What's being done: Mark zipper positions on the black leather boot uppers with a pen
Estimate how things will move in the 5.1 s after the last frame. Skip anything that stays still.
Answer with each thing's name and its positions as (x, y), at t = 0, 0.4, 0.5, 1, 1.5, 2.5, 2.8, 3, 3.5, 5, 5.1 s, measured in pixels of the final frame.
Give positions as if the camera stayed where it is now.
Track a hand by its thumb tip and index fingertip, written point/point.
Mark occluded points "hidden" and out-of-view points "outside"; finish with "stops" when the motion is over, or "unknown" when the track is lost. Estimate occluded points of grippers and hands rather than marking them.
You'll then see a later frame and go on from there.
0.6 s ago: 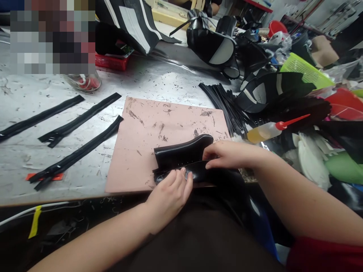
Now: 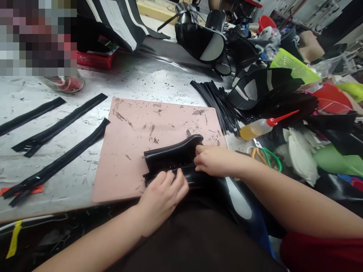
black leather boot upper: (181, 162) (180, 161) (181, 161) (182, 162) (182, 163) (184, 161) (189, 162) (191, 166) (184, 162) (180, 160) (179, 160)
thin white marking pen: hidden hidden hidden hidden hidden hidden (228, 137) (230, 141) (221, 184) (181, 183) (187, 178)
left hand: (175, 191)/(184, 179) (185, 188)/(195, 174) (187, 187)/(195, 173) (191, 187)/(198, 173) (197, 184)/(205, 170) (200, 183)/(205, 171) (181, 188)/(191, 178) (176, 193)/(187, 181) (177, 193)/(183, 179) (174, 195)/(181, 179) (173, 195)/(181, 179)
right hand: (197, 167)/(200, 171) (198, 167)/(205, 166) (204, 169)/(214, 168) (209, 164)/(218, 165) (216, 164)/(223, 164) (212, 153)/(222, 146) (228, 145)/(227, 140) (231, 148)/(230, 141) (204, 181)/(194, 179) (179, 178)/(172, 169) (182, 173)/(177, 168)

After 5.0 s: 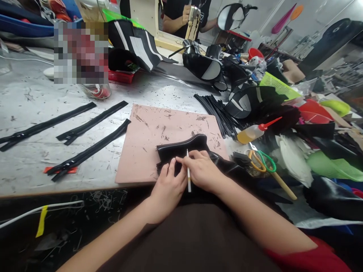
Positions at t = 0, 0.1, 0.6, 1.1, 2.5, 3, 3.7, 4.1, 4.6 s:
thin white marking pen: (188, 171) (193, 168) (201, 169) (201, 156) stops
right hand: (187, 166)/(180, 160) (189, 162)/(184, 160) (198, 164)/(195, 164) (189, 153)/(188, 159) (186, 156)/(189, 163) (191, 153)/(193, 160) stops

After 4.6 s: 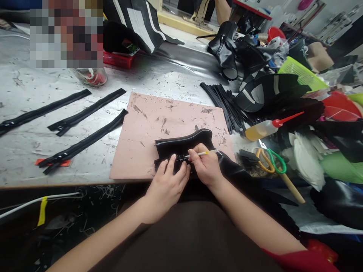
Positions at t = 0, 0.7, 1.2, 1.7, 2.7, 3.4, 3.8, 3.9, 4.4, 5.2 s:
black leather boot upper: (188, 149) (188, 152) (188, 149) (187, 149) (188, 150) (188, 150) (195, 154) (196, 155) (196, 163) (205, 195)
thin white marking pen: (201, 153) (211, 152) (207, 155) (205, 153) (209, 151) (207, 151) (232, 131) (226, 133) (227, 138) (228, 147)
left hand: (181, 180)/(190, 168) (181, 180)/(190, 167) (181, 179)/(190, 167) (181, 179)/(189, 167) (180, 179)/(189, 167) (180, 179)/(190, 167) (181, 181)/(185, 168) (172, 173)/(172, 161) (165, 160)/(163, 160) (185, 227)/(182, 197)
right hand: (190, 150)/(192, 159) (202, 147)/(201, 157) (195, 150)/(196, 158) (195, 149)/(196, 158) (202, 146)/(202, 156) (201, 146)/(201, 157) (227, 135)/(232, 136) (221, 135)/(222, 133) (217, 149)/(209, 143) (241, 210)/(218, 189)

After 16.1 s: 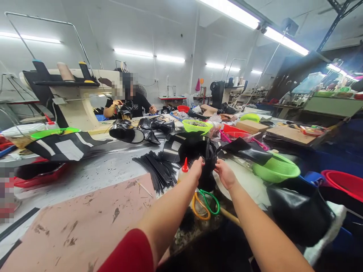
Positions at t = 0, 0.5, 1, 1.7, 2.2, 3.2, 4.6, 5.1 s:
black boot upper with attached zipper: (209, 166) (224, 175) (230, 178) outside outside outside outside outside
left hand: (203, 158)/(206, 162) (204, 157)/(203, 157) (210, 157)/(216, 159) outside unknown
right hand: (215, 165)/(217, 167) (236, 172)/(238, 175) (243, 171)/(243, 170) unknown

